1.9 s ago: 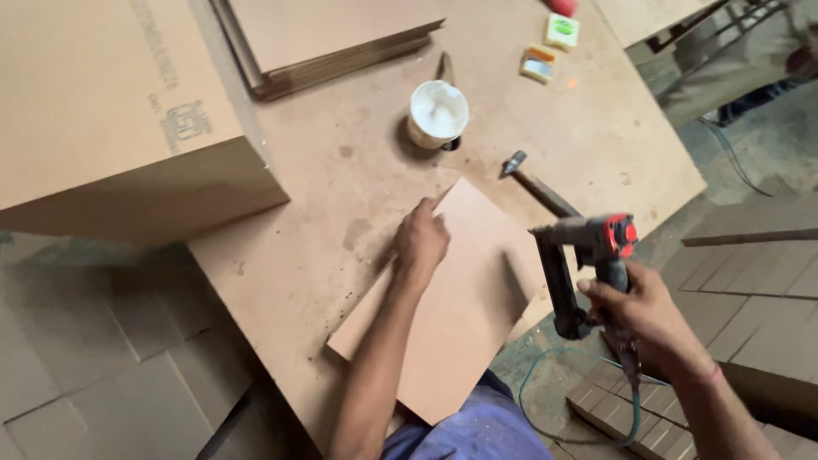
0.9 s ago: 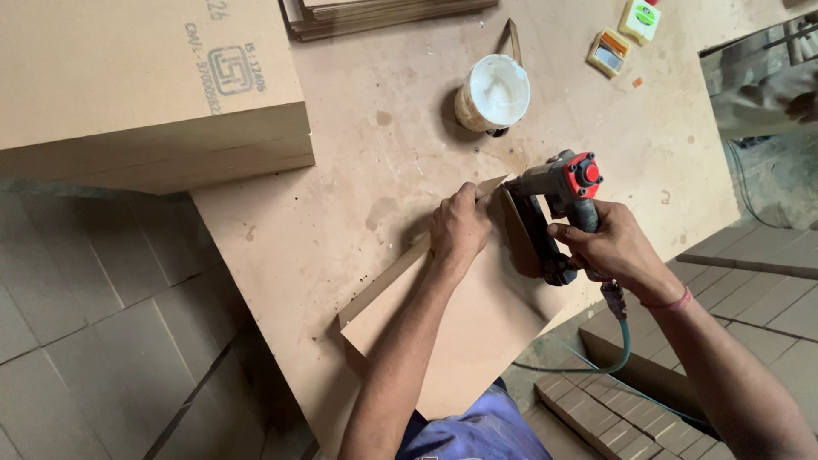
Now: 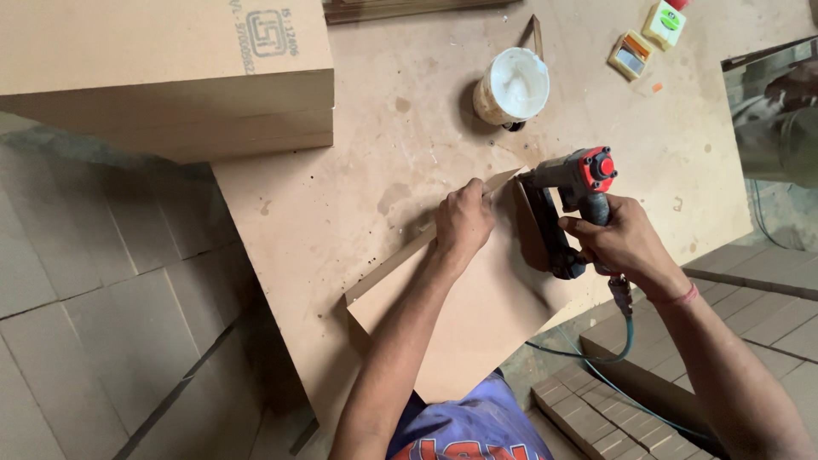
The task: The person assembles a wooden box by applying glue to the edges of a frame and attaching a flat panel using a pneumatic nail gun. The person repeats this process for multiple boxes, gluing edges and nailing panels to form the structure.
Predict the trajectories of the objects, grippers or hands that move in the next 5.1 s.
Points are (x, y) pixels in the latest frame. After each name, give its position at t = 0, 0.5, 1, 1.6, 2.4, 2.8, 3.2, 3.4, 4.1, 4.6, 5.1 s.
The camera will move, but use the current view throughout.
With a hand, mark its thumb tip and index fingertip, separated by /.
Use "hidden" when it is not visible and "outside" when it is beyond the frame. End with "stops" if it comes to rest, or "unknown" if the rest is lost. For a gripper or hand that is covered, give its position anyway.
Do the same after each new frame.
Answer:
red and grey pneumatic nail gun: (571, 202) (546, 231) (524, 244) (499, 274) (547, 288) (509, 294) (454, 300) (455, 302) (454, 304) (472, 303) (421, 311)
wooden box with flat panel: (460, 287) (464, 290) (452, 302) (458, 309) (467, 300) (458, 306) (456, 310) (457, 311) (458, 311) (455, 308) (441, 306)
left hand: (488, 197)/(484, 192) (461, 227)/(456, 223) (440, 238)/(436, 238) (408, 275)/(406, 273) (462, 222)/(480, 201) (396, 265)/(407, 250) (374, 294)/(378, 280) (377, 291)/(380, 278) (378, 291)/(381, 276) (386, 284)/(396, 253) (366, 301)/(346, 274)
right hand: (565, 222)/(575, 228) (541, 253)/(554, 254) (521, 270)/(537, 272) (498, 301)/(518, 309) (540, 304)/(553, 313) (500, 314)/(514, 317) (451, 325)/(457, 315) (453, 328)/(457, 316) (450, 329)/(463, 326) (467, 327)/(488, 335) (422, 338)/(443, 344)

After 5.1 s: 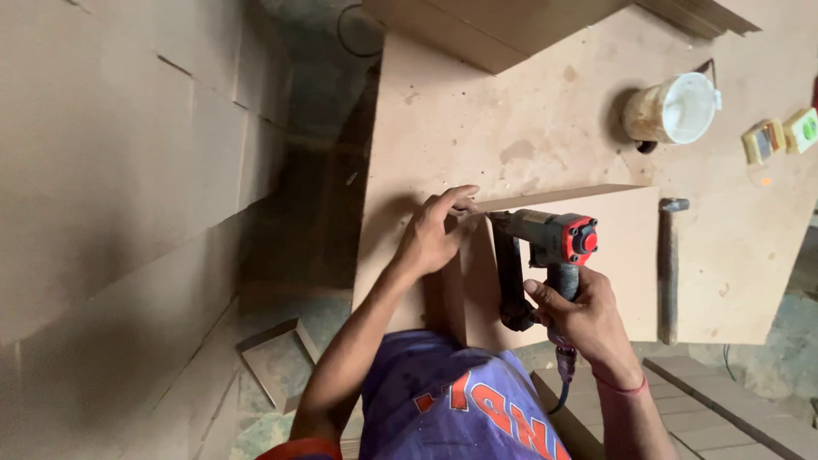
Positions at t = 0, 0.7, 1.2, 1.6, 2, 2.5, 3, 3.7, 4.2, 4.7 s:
red and grey pneumatic nail gun: (543, 258) (497, 248) (498, 250) (542, 268) (552, 312) (500, 326) (489, 353) (466, 386) (484, 363) (476, 394)
wooden box with flat panel: (552, 266) (549, 259) (552, 259) (555, 258) (559, 266) (545, 282) (556, 283) (555, 279) (551, 270) (546, 261)
left hand: (476, 222)/(476, 187) (469, 239)/(455, 200) (472, 238)/(448, 194) (473, 228)/(475, 202) (475, 222)/(468, 200) (498, 269)/(483, 246) (505, 268)/(496, 253) (503, 276)/(495, 262) (496, 297)/(489, 288) (491, 321)/(484, 318)
right hand: (530, 281)/(544, 297) (515, 275)/(533, 291) (516, 274)/(536, 288) (547, 281)/(565, 296) (555, 284)/(571, 299) (585, 258)/(596, 252) (591, 257)/(596, 250) (583, 262)/(581, 266) (586, 281)/(593, 274) (578, 315)/(583, 306)

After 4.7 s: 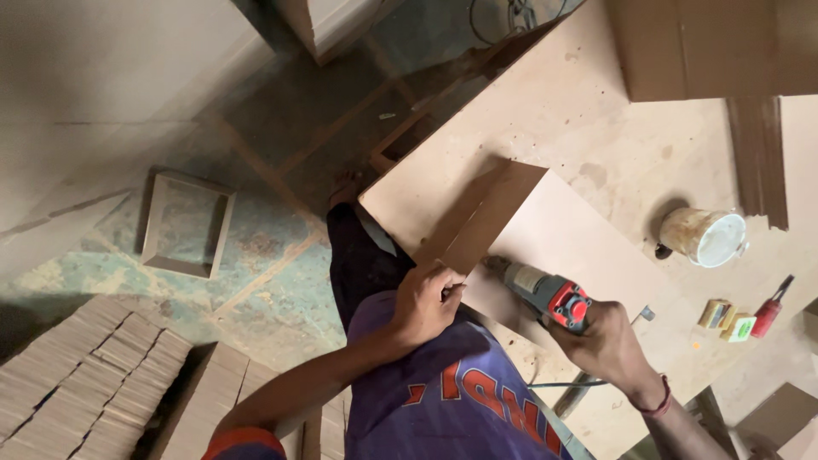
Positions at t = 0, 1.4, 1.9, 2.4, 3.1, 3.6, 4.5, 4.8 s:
red and grey pneumatic nail gun: (543, 294) (520, 322) (551, 312) (637, 337) (676, 299) stops
wooden box with flat panel: (553, 262) (555, 256) (556, 246) (528, 232) (506, 204) (647, 228) hidden hidden
left hand: (461, 289)/(457, 282) (439, 261)/(432, 263) (459, 267)/(457, 248) (416, 228)/(411, 221) (399, 117)/(394, 86) (370, 59)/(420, 65) unknown
right hand: (550, 323)/(557, 318) (548, 354)/(531, 328) (550, 340)/(553, 329) (655, 349)/(647, 344) (543, 284)/(561, 264) (721, 361)/(803, 283) (625, 218)/(621, 205) (625, 220)/(625, 210)

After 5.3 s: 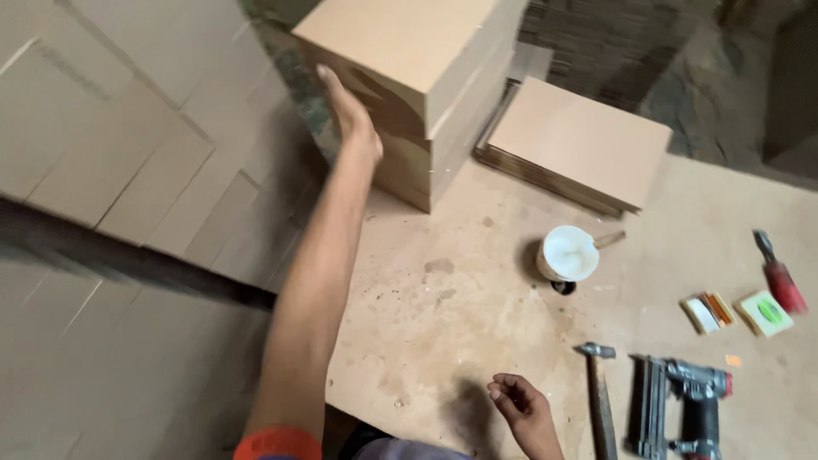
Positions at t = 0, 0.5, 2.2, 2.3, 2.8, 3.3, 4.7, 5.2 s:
open rectangular wooden frame: outside outside hidden outside (421, 455) (503, 414) (544, 414) (537, 421)
wooden glue spreader stick: (608, 239) (608, 239) (608, 239) (608, 239) (608, 239) (608, 239) (725, 344) (701, 424)
left hand: (325, 83)/(328, 93) outside unknown
right hand: (495, 391)/(495, 381) (361, 408)/(365, 362) (438, 441)/(440, 369) (433, 441)/(438, 368) outside/(459, 432) (690, 439)/(685, 417) (701, 339)/(699, 337) (726, 453)/(711, 438)

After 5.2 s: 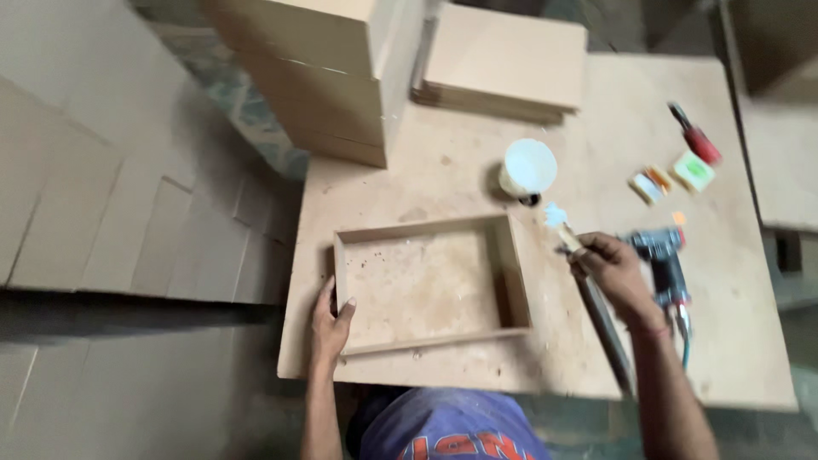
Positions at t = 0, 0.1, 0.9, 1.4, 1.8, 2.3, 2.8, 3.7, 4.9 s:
open rectangular wooden frame: (429, 285) (430, 283) (432, 272) (437, 267) (434, 265) (424, 265) (409, 269) (454, 261) (464, 256)
wooden glue spreader stick: (571, 239) (555, 281) (500, 344) (448, 344) (356, 374) (476, 343) (421, 365) (518, 393) (448, 384)
left hand: (353, 299)/(334, 274) (355, 301)/(335, 272) (338, 288)/(338, 278) (342, 289)/(339, 277) (342, 295)/(341, 279) (333, 303)/(324, 257) (328, 307)/(334, 274) (407, 309)/(413, 301) (408, 294)/(411, 272)
right hand: (577, 252)/(568, 246) (563, 294)/(557, 284) (499, 371)/(501, 346) (446, 365)/(452, 340) (382, 390)/(371, 354) (483, 368)/(486, 341) (419, 375)/(420, 353) (503, 391)/(512, 376) (456, 406)/(451, 376)

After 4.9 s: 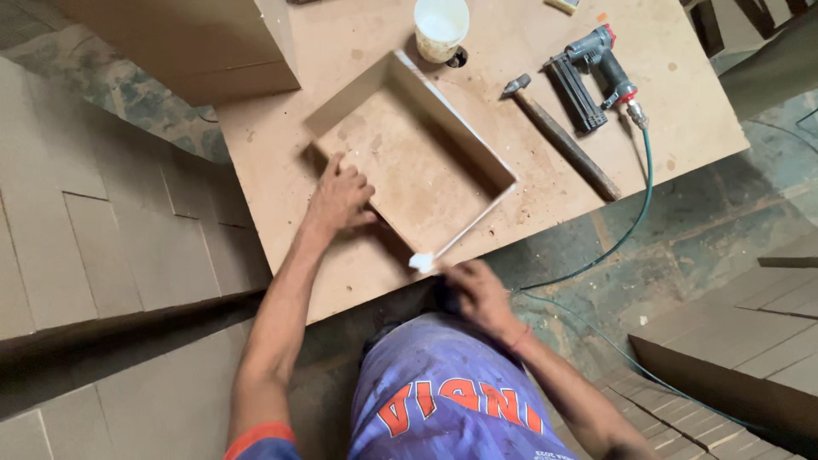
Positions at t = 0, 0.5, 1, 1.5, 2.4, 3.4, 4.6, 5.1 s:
open rectangular wooden frame: (409, 156) (387, 183) (390, 171) (390, 171) (362, 178) (349, 177) (349, 177) (362, 182)
wooden glue spreader stick: (442, 270) (510, 195) (492, 190) (413, 254) (481, 275) (450, 243) (395, 304) (509, 117)
left hand: (375, 217)/(368, 196) (431, 227)/(426, 214) (302, 270)/(293, 259) (289, 285)/(283, 274) (436, 254)/(417, 248) (305, 291)/(297, 281) (312, 292)/(305, 281) (432, 274)/(432, 234)
right hand: (464, 288)/(447, 265) (509, 208)/(512, 190) (487, 218)/(481, 196) (422, 279)/(405, 253) (484, 266)/(474, 251) (456, 272)/(446, 243) (421, 313)/(395, 292) (512, 130)/(509, 115)

